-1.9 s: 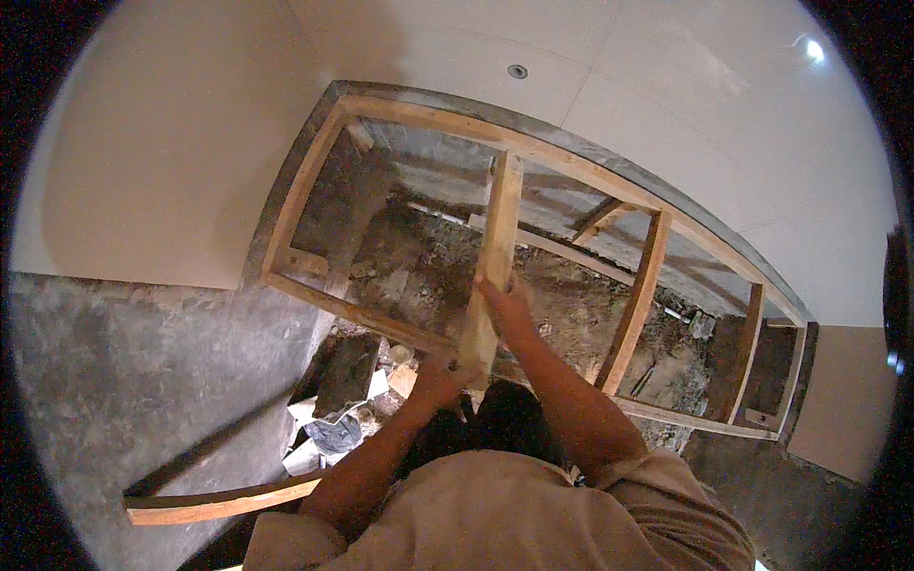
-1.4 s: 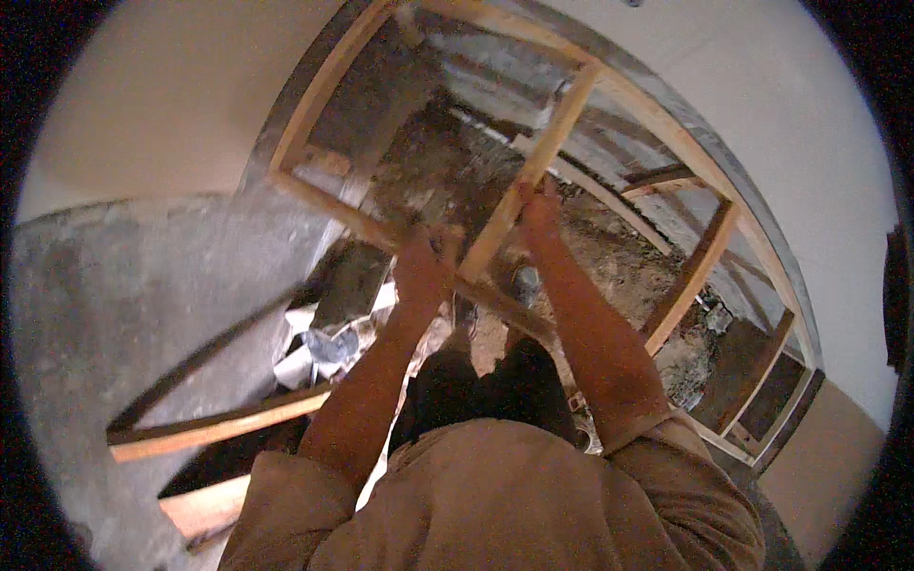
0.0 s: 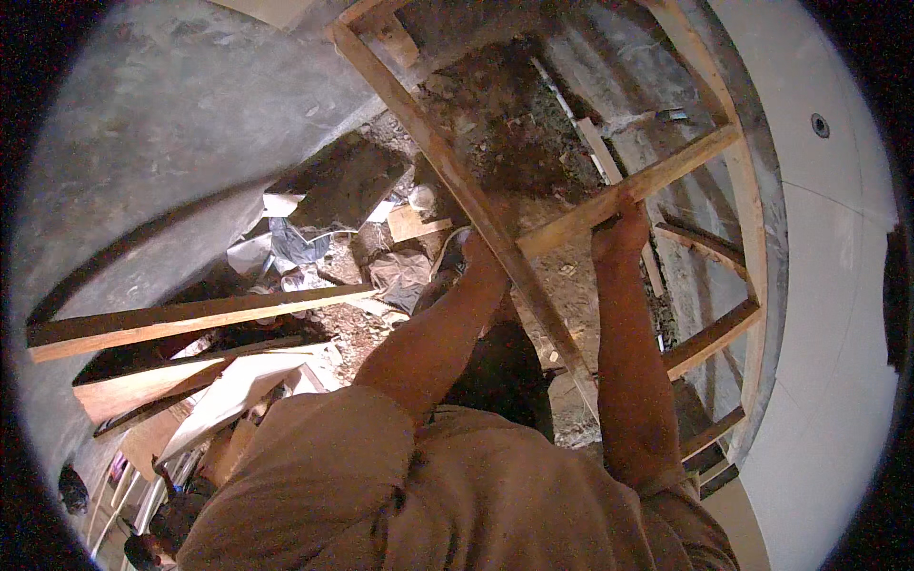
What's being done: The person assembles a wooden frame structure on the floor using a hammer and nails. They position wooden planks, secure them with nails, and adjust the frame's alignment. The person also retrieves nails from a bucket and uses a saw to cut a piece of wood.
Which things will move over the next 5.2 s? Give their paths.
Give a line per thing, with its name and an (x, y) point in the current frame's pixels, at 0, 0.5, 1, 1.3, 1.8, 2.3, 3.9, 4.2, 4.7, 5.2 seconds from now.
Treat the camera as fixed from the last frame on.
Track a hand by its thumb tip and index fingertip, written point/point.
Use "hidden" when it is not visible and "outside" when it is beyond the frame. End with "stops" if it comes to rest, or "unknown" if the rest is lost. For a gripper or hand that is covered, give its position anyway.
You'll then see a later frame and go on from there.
short wooden plank: (628, 193) (627, 188) (646, 205) (654, 220) (669, 408) (652, 408) (654, 401) (654, 401) (645, 370) (644, 369)
hatchet with wooden handle: hidden hidden hidden hidden hidden (561, 445) (486, 446) (571, 496) (663, 437) (713, 407)
left hand: (467, 220)/(484, 221) (465, 222)/(474, 225) (354, 271)/(356, 264) (406, 239)/(407, 230) (620, 324)/(621, 321) (663, 367)/(660, 365) (511, 329)/(505, 319) (704, 367)/(706, 360) (713, 321)/(717, 319) (709, 323)/(712, 324)
right hand: (626, 189)/(626, 181) (621, 188)/(616, 181) (622, 199)/(620, 189) (628, 207)/(632, 195) (625, 386)/(640, 403) (604, 384)/(623, 398) (495, 445)/(491, 445) (583, 488)/(582, 487) (654, 438)/(654, 434) (700, 406)/(709, 397)

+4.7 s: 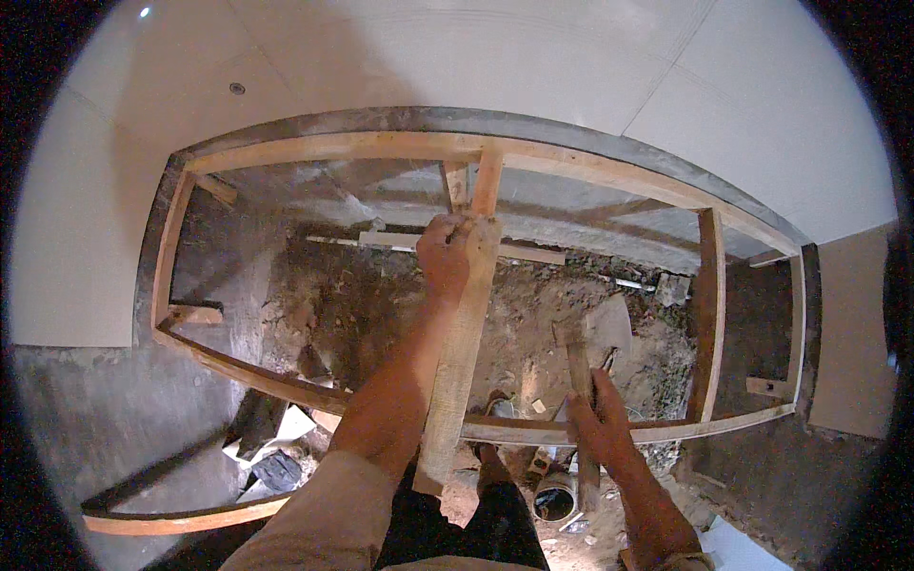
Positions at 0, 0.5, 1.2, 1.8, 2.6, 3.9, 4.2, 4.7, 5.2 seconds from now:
short wooden plank: (460, 350) (463, 349) (461, 353) (467, 338) (470, 348) (481, 348) (464, 353) (261, 453) hidden
hatchet with wooden handle: (588, 378) (557, 277) (516, 275) (537, 260) (536, 251) (567, 273) (589, 380) (495, 402) (160, 442)
left hand: (465, 227)/(467, 220) (475, 233)/(474, 230) (467, 241)/(463, 228) (474, 228)/(478, 222) (482, 240)/(485, 224) (485, 270)/(452, 255) (486, 348)/(447, 323) (243, 427)/(248, 425) unknown
right hand: (572, 395)/(577, 389) (553, 298)/(560, 274) (483, 292)/(506, 270) (523, 265)/(525, 275) (529, 276)/(541, 256) (555, 291)/(563, 279) (590, 361)/(597, 351) (506, 386)/(505, 358) (211, 448)/(213, 421)

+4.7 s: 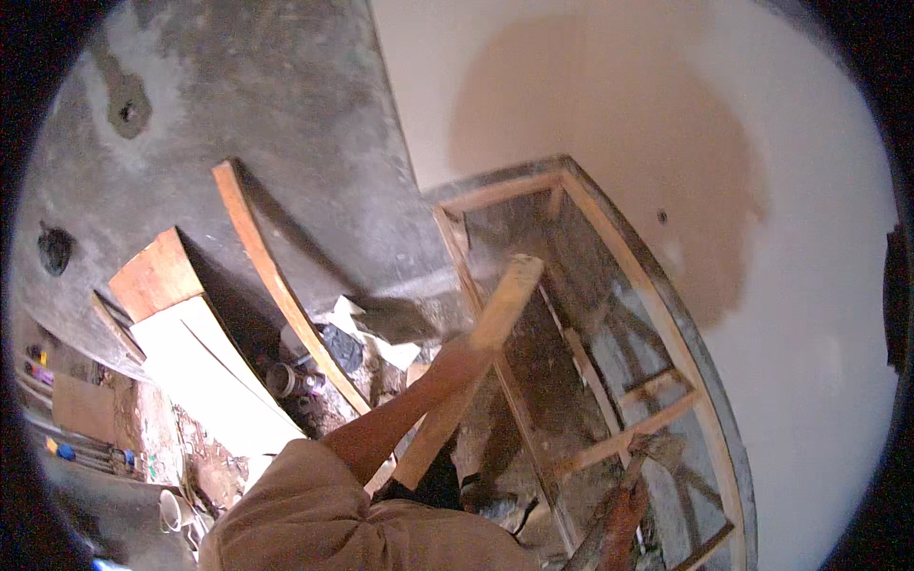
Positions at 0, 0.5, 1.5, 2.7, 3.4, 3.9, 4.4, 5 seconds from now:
short wooden plank: (468, 371) (314, 139) (243, 56) (247, 57) (247, 59) (254, 57) (261, 74) (339, 170)
hatchet with wooden handle: (633, 482) (505, 315) (299, 30) (280, 9) (276, 10) (282, 2) (433, 138) (424, 236)
left hand: (498, 356)/(479, 352) (305, 133)/(300, 140) (262, 45)/(242, 41) (265, 45)/(246, 39) (265, 49)/(247, 42) (275, 44)/(244, 44) (277, 93)/(246, 92) (359, 167)/(330, 152)
right hand: (628, 484)/(631, 476) (490, 346)/(502, 337) (303, 42)/(317, 24) (295, 13)/outside (296, 11)/(305, 1) (294, 15)/outside (404, 159)/(423, 165) (381, 247)/(418, 245)

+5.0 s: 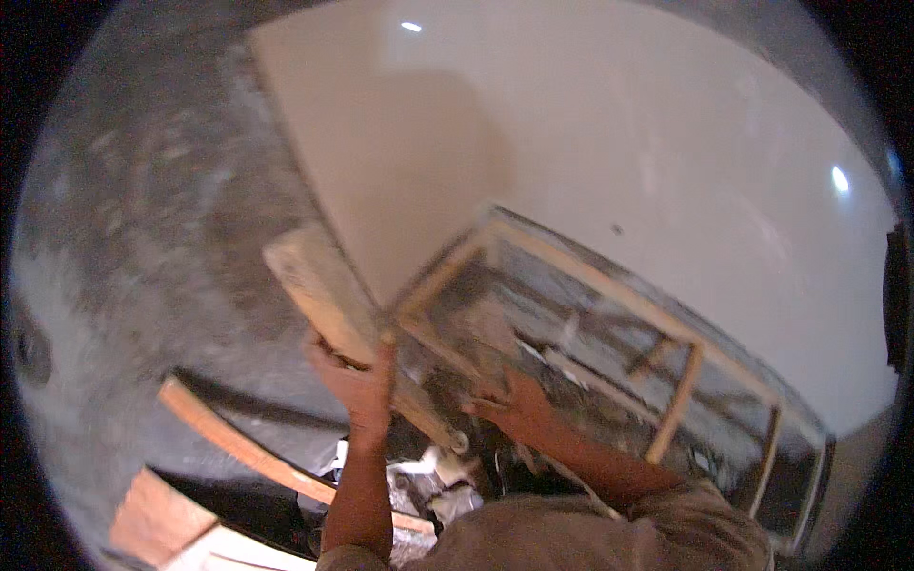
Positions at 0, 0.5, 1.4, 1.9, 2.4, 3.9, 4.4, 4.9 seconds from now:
short wooden plank: (357, 343) (544, 337) (593, 389) (569, 356) (559, 347) (566, 346) (578, 349) (567, 346)
hatchet with wooden handle: (494, 371) (589, 363) (658, 411) (638, 440) (612, 442) (609, 372) (581, 399) (572, 381)
left hand: (388, 332)/(326, 322) (545, 288)/(533, 299) (604, 381)/(590, 385) (578, 342)/(560, 360) (571, 337)/(557, 354) (572, 335)/(562, 359) (582, 344)/(568, 363) (580, 278)/(572, 291)
right hand: (465, 406)/(482, 380) (569, 388)/(575, 374) (643, 414)/(646, 418) (622, 442)/(624, 444) (601, 437)/(602, 441) (595, 366)/(596, 370) (566, 393)/(569, 396) (546, 383)/(554, 380)

